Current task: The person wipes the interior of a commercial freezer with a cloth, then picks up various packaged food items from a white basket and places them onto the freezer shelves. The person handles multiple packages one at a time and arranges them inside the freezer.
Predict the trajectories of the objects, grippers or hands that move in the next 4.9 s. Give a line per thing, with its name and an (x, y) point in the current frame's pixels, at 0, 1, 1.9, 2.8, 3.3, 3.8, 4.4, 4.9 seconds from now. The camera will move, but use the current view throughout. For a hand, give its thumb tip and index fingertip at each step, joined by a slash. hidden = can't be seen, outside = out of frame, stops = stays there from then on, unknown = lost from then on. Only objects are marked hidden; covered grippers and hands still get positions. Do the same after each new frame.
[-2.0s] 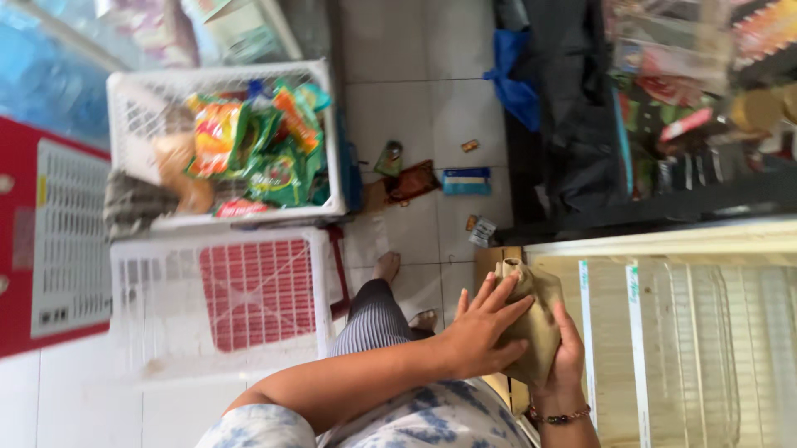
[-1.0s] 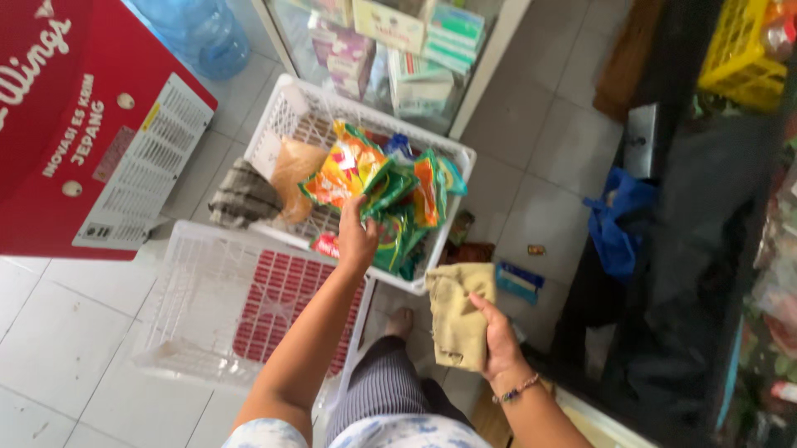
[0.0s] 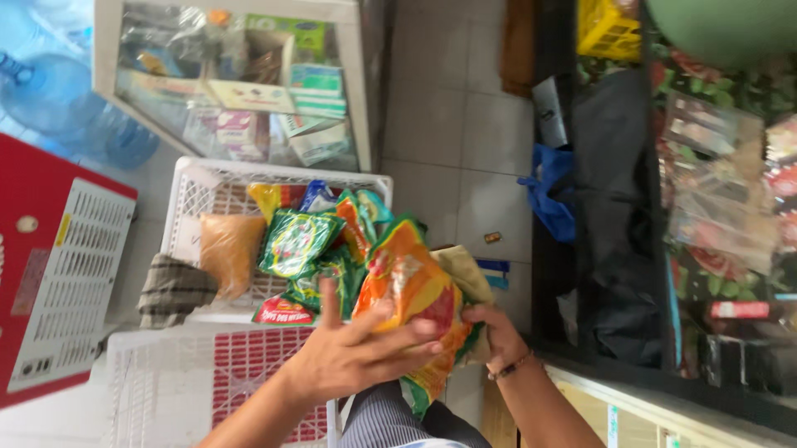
beige cloth: (466, 280) outside outside outside outside outside (551, 430) (463, 353)
orange extra hot sauce pouch: (411, 305) outside outside outside outside outside stops
left hand: (400, 355)/(437, 347) outside outside outside outside outside (434, 380)/(438, 363) (328, 278)/(295, 252)
right hand: (468, 309)/(443, 284) outside outside outside outside outside (574, 423)/(565, 402) (468, 342)/(465, 325)

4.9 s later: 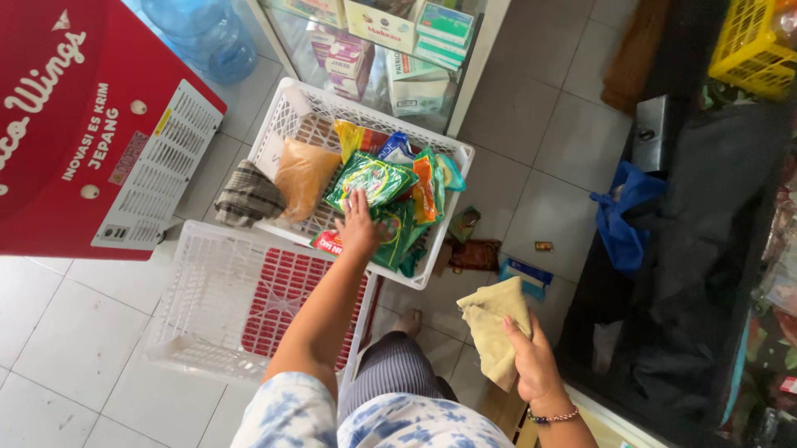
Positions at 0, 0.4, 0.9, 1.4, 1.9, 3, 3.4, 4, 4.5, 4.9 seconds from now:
beige cloth: (497, 327) (491, 312) (429, 247) (486, 319) outside outside outside outside (505, 346) (485, 307)
green ketchup pouch: (371, 182) (377, 183) (472, 219) (528, 265) (586, 395) outside outside stops
left hand: (382, 225)/(359, 191) (354, 209)/(354, 206) (395, 224)/(448, 221) (465, 247)/(524, 273) (557, 336)/(587, 372) outside outside (497, 384)/(504, 381) (367, 225)/(368, 212) (408, 258)/(396, 220)
right hand: (506, 318)/(506, 304) (503, 299)/(499, 285) (422, 281)/(428, 242) (484, 347)/(485, 318) outside outside outside outside (516, 339)/(511, 324) (493, 299)/(491, 286)

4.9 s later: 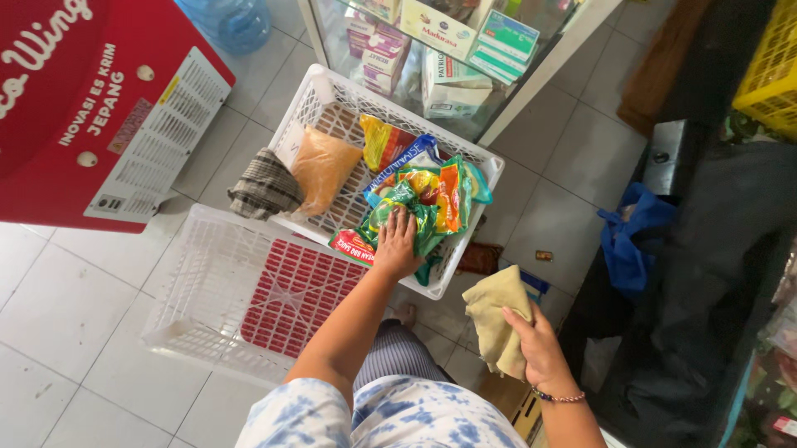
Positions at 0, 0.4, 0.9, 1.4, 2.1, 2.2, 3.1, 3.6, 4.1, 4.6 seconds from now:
beige cloth: (498, 319) (516, 294) (570, 320) outside outside outside outside outside outside outside
green ketchup pouch: (398, 218) (414, 227) (515, 350) outside outside outside outside outside outside outside
left hand: (418, 258)/(410, 218) (394, 223)/(407, 216) (484, 326)/(514, 311) outside outside outside outside outside outside (508, 384)/(518, 386)
right hand: (507, 311)/(504, 297) (523, 291)/(522, 272) (565, 339)/(550, 318) outside outside outside outside outside outside outside

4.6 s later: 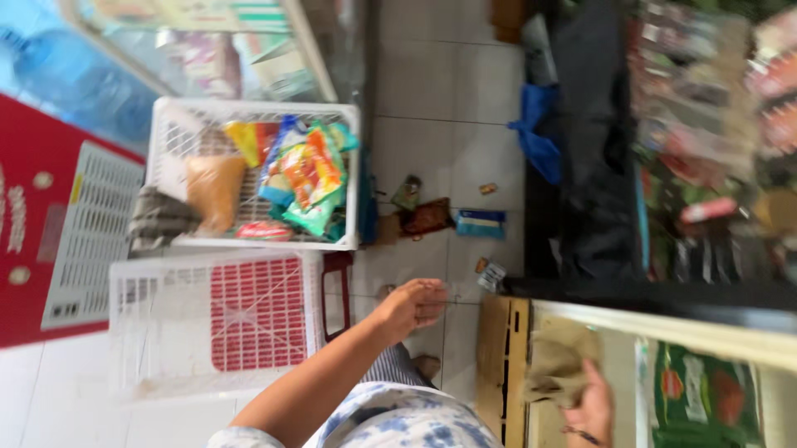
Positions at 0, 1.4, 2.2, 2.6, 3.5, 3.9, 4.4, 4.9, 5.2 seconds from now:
beige cloth: (559, 361) (340, 180) (571, 264) (663, 355) outside outside (725, 439) outside (589, 393)
orange extra hot sauce pouch: (311, 171) (325, 132) (544, 229) (642, 326) (634, 443) outside outside stops
left hand: (425, 284)/(440, 284) (293, 154)/(328, 144) (525, 292)/(529, 219) (587, 323)/(626, 329) (646, 390)/(655, 424) (617, 380)/(608, 359) (554, 362)/(550, 343) (545, 355)/(545, 343) (481, 305)/(487, 298)
right hand: (587, 363)/(585, 372) (351, 209)/(348, 188) (519, 292)/(573, 275) (619, 397)/(669, 372) outside outside (779, 434)/(774, 444) outside (625, 382)/(605, 371)

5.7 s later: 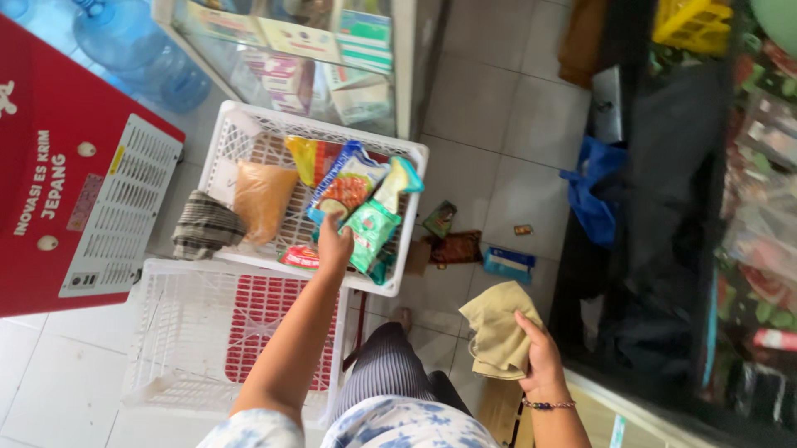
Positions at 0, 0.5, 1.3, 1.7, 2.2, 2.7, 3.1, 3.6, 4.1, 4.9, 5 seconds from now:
beige cloth: (501, 329) (469, 310) (493, 302) (560, 323) (664, 417) outside outside outside outside outside outside
blue mayonnaise pouch: (345, 187) (350, 185) (332, 199) (405, 225) (631, 411) outside outside outside outside outside outside
left hand: (347, 226)/(340, 210) (342, 197)/(307, 182) (328, 197)/(337, 206) (392, 241)/(414, 237) (570, 426)/(584, 393) outside outside outside outside outside outside
right hand: (518, 315)/(504, 311) (481, 291)/(475, 289) (516, 283)/(500, 280) (606, 323)/(580, 294) (683, 426)/(722, 407) outside outside outside outside outside outside

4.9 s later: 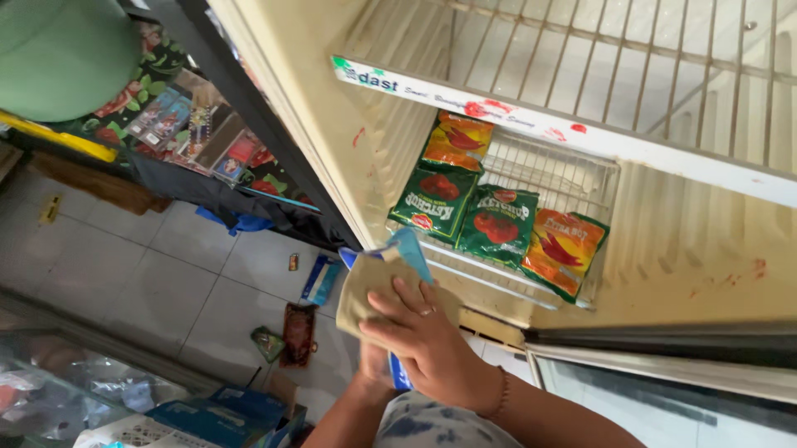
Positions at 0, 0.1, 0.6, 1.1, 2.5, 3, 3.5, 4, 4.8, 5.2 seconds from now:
beige cloth: (377, 296) (384, 319) (455, 321) (513, 211) (286, 371) outside (152, 420) outside (155, 390) (334, 327)
blue mayonnaise pouch: (401, 268) (379, 271) (456, 261) (523, 176) hidden hidden hidden hidden (502, 182) (502, 182)
teal mayo pouch: outside outside outside outside outside outside outside outside (173, 441) (221, 379)
left hand: (375, 303)/(404, 275) (354, 294)/(400, 282) (440, 316)/(428, 274) (429, 345)/(443, 350) outside/(213, 444) (181, 436)/outside outside outside (191, 401)/(227, 365) (196, 360)/(246, 326)
right hand: (399, 348)/(366, 327) (418, 361)/(390, 349) (441, 326)/(451, 284) (545, 176)/(544, 169) (276, 357)/(277, 356) outside/(212, 447) (130, 405)/(150, 406) outside (204, 410)/(174, 403) (335, 328)/(329, 318)

